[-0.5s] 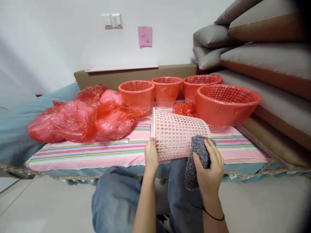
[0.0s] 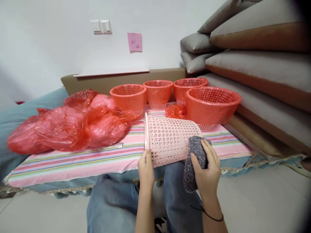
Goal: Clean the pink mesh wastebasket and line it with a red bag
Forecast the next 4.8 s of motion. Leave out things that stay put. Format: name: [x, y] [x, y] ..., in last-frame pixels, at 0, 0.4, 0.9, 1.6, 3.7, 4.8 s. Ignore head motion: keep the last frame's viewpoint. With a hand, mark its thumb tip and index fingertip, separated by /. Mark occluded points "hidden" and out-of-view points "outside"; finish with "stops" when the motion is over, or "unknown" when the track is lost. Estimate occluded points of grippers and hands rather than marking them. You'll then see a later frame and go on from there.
pink mesh wastebasket: [172, 139] [170, 138] [167, 144] [165, 143] hidden [170, 152]
gray speckled cleaning cloth: [195, 160] [195, 159] [197, 144] [194, 144] [187, 147] [162, 139]
left hand: [150, 149]/[156, 155] [149, 137]/[153, 139] [145, 156]/[152, 160] [147, 152]/[157, 160] unknown
right hand: [193, 152]/[201, 140] [191, 152]/[198, 139] [194, 139]/[203, 130] [191, 136]/[196, 127] [180, 142]/[183, 133] [157, 138]/[155, 126]

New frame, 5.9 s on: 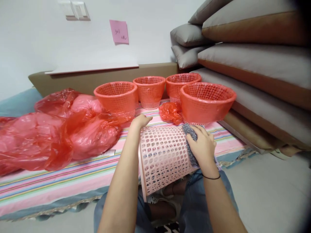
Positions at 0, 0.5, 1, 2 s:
pink mesh wastebasket: [170, 158] [174, 166] [175, 171] [167, 166]
gray speckled cleaning cloth: [193, 140] [164, 155] [169, 167] [157, 174]
left hand: [152, 118]/[149, 121] [150, 120]/[148, 118] [148, 160]/[148, 153] [138, 174]/[138, 162]
right hand: [189, 133]/[190, 126] [157, 159]/[152, 145] [163, 175]/[157, 158] [148, 182]/[145, 164]

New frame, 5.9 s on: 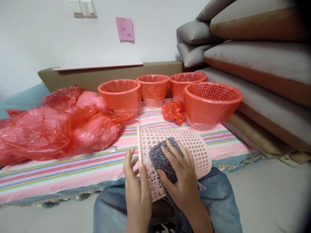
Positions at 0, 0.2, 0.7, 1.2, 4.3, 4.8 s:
gray speckled cleaning cloth: [167, 161] [168, 161] [170, 169] [172, 169] [173, 152] [194, 150]
left hand: [142, 165]/[132, 149] [152, 159]/[154, 147] [152, 158]/[156, 152] [154, 158]/[155, 156] unknown
right hand: [161, 168]/[161, 148] [162, 169]/[161, 150] [173, 147]/[171, 136] [172, 141]/[171, 140] [168, 153]/[168, 137] [188, 146]/[189, 134]

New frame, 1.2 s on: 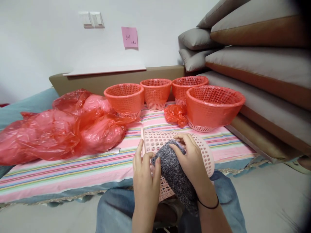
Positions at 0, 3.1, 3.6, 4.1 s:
gray speckled cleaning cloth: [174, 170] [176, 153] [196, 152] [174, 149]
right hand: [174, 143]/[173, 141] [170, 154]/[170, 139] [190, 148]/[191, 136] [169, 151]/[167, 136]

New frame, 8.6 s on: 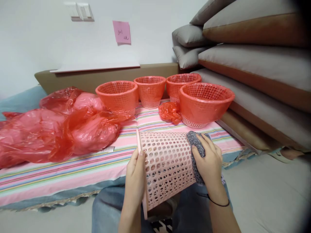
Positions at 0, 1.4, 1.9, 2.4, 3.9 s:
pink mesh wastebasket: [170, 166] hidden [162, 156] [165, 153] [169, 155]
gray speckled cleaning cloth: [197, 154] [171, 156] [189, 147] [161, 143] [189, 136]
right hand: [196, 146]/[196, 136] [164, 160]/[164, 144] [185, 139]/[186, 129] [156, 144]/[155, 131] [185, 130]/[186, 123]

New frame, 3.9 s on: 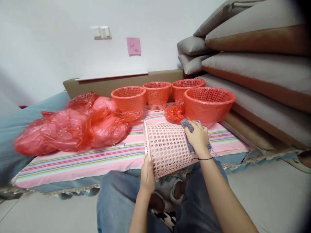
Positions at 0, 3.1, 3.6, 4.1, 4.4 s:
pink mesh wastebasket: [173, 146] [161, 122] [159, 123] [157, 124] [157, 122]
gray speckled cleaning cloth: [191, 133] [179, 120] [157, 126] [174, 121] [162, 122]
left hand: [150, 159]/[156, 154] [153, 133]/[156, 140] unknown
right hand: [188, 127]/[189, 121] [177, 116]/[179, 111] [153, 133]/[151, 123] [173, 118]/[174, 112] [159, 125]/[159, 116]

